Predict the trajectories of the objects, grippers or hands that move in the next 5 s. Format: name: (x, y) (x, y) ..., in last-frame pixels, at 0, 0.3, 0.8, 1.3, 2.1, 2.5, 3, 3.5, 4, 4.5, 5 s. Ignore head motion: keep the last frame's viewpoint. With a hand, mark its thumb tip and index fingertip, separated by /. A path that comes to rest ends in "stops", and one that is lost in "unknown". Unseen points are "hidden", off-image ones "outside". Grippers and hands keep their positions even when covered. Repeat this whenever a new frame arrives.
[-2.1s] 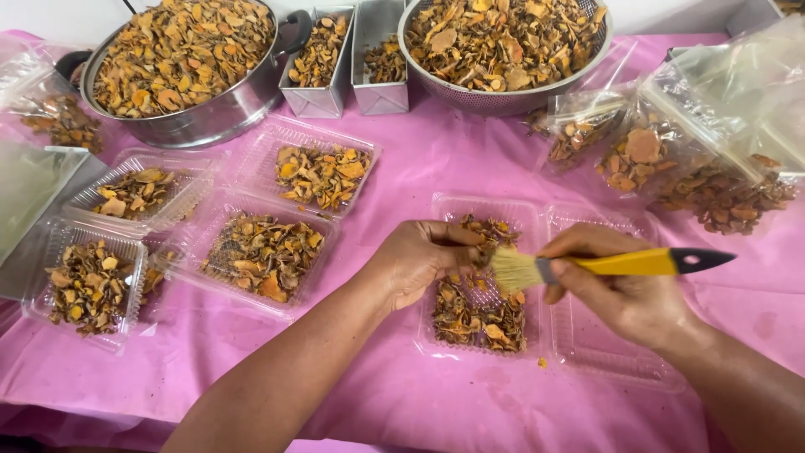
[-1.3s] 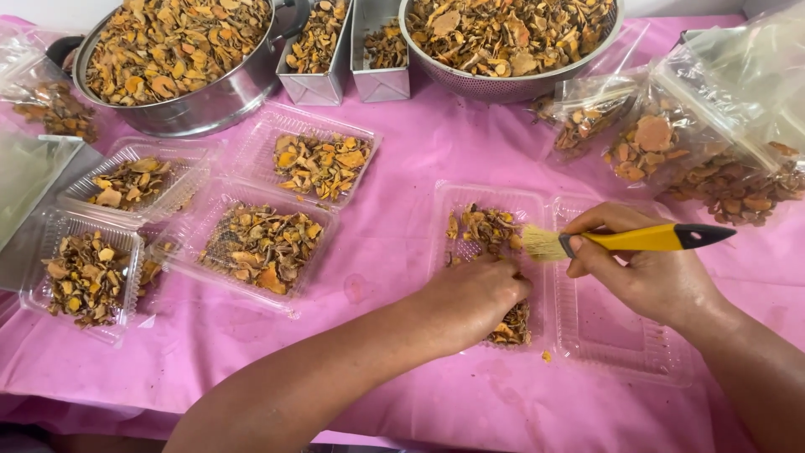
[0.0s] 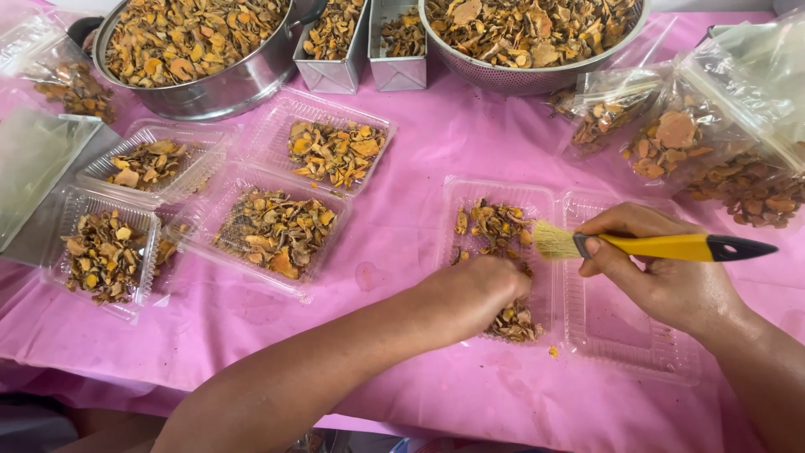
yellow-handled paintbrush: (652, 245) (677, 287) (675, 252) (665, 235) (642, 247) (652, 253) (656, 288) (652, 273) (668, 253) (656, 284) (670, 257)
left hand: (483, 300)/(505, 314) (513, 268)/(513, 257) (495, 234)/(499, 220) (480, 220)/(500, 213) (486, 316)/(507, 331) (477, 295)/(506, 305) (501, 275)/(509, 257) (504, 272)/(511, 254) (508, 269)/(522, 255) (502, 242)/(504, 229) (511, 204)/(513, 186)
right hand: (588, 243)/(578, 237) (608, 278)/(594, 260) (603, 254)/(589, 238) (599, 230)/(593, 223) (581, 241)/(572, 234) (586, 250)/(575, 237) (582, 289)/(565, 279) (585, 269)/(573, 251) (604, 247)/(594, 237) (582, 280)/(568, 266) (608, 249)/(599, 237)

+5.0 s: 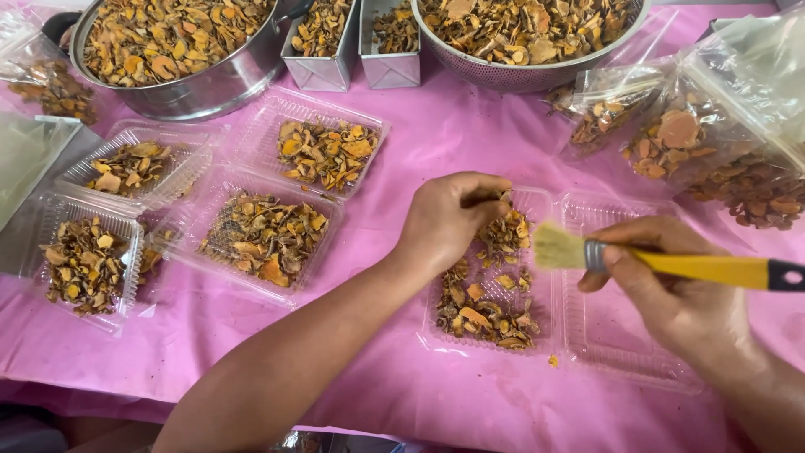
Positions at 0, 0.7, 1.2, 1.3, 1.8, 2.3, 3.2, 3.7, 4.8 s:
yellow-handled paintbrush: (673, 263) (662, 248) (655, 250) (655, 252) (655, 253) (674, 293) (679, 285) (652, 257) (632, 261)
left hand: (508, 207)/(511, 187) (478, 257)/(482, 269) (512, 314)/(521, 320) (487, 312)/(513, 323) (489, 331)/(486, 339) (509, 279)/(516, 261) (500, 211)/(505, 193) (482, 234)/(502, 210) (500, 335)/(521, 332)
right hand: (609, 254)/(599, 241) (592, 242)/(587, 236) (587, 243)/(584, 236) (587, 244)/(585, 235) (587, 244)/(584, 238) (627, 278)/(623, 257) (599, 273)/(586, 252) (585, 246)/(582, 236) (575, 246)/(571, 235)

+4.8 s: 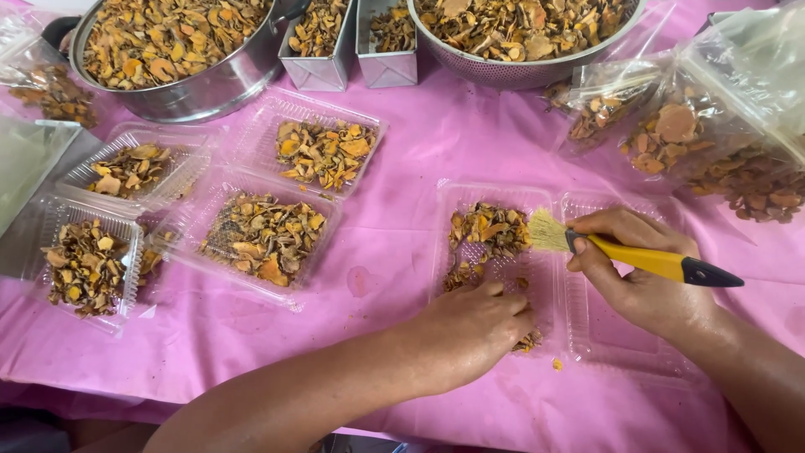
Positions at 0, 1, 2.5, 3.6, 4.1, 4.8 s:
yellow-handled paintbrush: (633, 255) (629, 259) (653, 317) (648, 269) (634, 270) (654, 270)
left hand: (502, 331)/(523, 329) (515, 341)/(509, 356) (495, 292)/(503, 287) (560, 452)/(534, 435) (541, 419)/(535, 399) (466, 432)/(503, 416)
right hand: (575, 242)/(571, 231) (574, 246)/(570, 235) (574, 315)/(557, 304) (577, 258)/(572, 247) (574, 257)/(568, 249) (586, 260)/(577, 246)

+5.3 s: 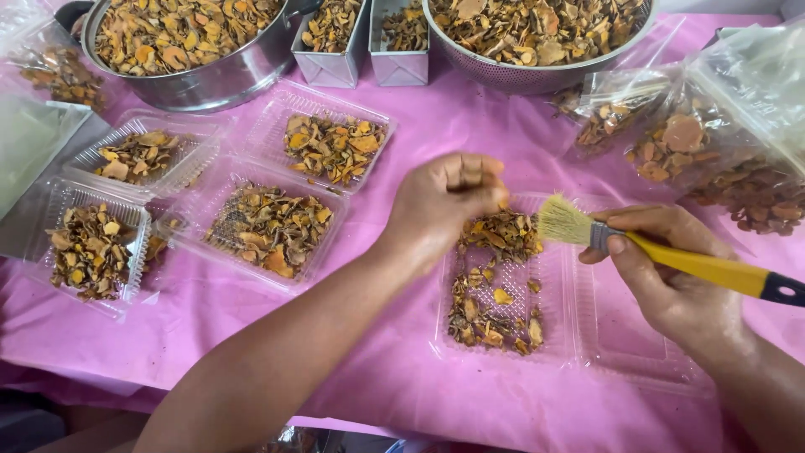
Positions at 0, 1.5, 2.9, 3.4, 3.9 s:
yellow-handled paintbrush: (673, 258) (620, 267) (691, 273) (672, 287) (676, 277)
left hand: (502, 197)/(501, 172) (476, 332)/(480, 345) (513, 283)/(504, 274) (517, 257)/(507, 250) (502, 208)/(494, 198)
right hand: (615, 240)/(610, 225) (570, 255)/(563, 245) (655, 264)/(643, 242) (607, 278)/(595, 252) (604, 269)/(596, 244)

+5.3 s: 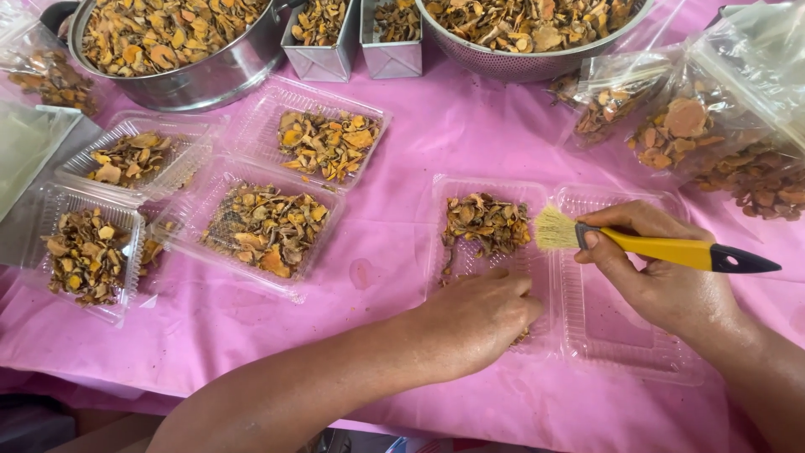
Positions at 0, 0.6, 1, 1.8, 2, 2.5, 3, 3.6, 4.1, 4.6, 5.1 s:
yellow-handled paintbrush: (654, 247) (640, 252) (684, 266) (674, 278) (678, 268) (640, 228) (631, 225) (627, 227) (627, 227) (695, 272) (644, 315)
left hand: (502, 321)/(507, 334) (506, 341)/(509, 348) (524, 307)/(529, 300) (501, 229)/(499, 224) (481, 228)/(508, 224) (477, 248)/(475, 251) (456, 333)/(465, 337) (468, 338)/(478, 351) (490, 343)/(487, 350) (493, 296)/(497, 308) (506, 260)/(513, 252)
right hand: (590, 238)/(587, 223) (582, 243)/(578, 226) (621, 250)/(615, 225) (597, 271)/(582, 257) (599, 257)/(588, 249) (610, 221)/(604, 220) (612, 221)/(614, 224) (612, 223)/(610, 226) (611, 220)/(610, 229) (617, 246)/(612, 229) (575, 298)/(564, 285)

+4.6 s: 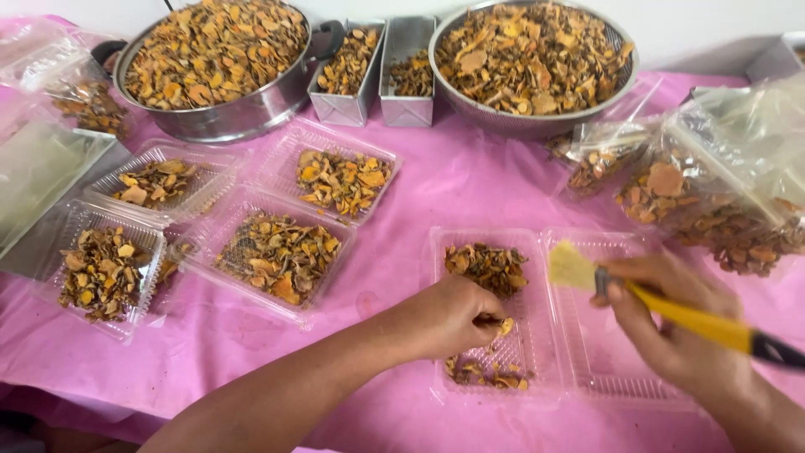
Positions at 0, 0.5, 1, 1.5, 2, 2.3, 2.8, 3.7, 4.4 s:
yellow-handled paintbrush: (679, 315) (635, 352) (636, 323) (629, 321) (621, 321) (622, 323) (653, 358) (579, 345) (533, 313)
left hand: (494, 329)/(498, 342) (508, 295)/(514, 289) (463, 276)/(474, 282) (493, 369)/(491, 383) (459, 377)/(472, 391) (471, 373)/(476, 390) (505, 305)/(511, 286) (464, 228)/(475, 235) (456, 240)/(464, 244)
right hand: (609, 288)/(605, 271) (572, 333)/(562, 321) (578, 308)/(574, 294) (577, 303)/(570, 293) (571, 303)/(566, 293) (573, 303)/(566, 291) (593, 339)/(584, 325) (538, 359)/(517, 345) (499, 330)/(485, 321)

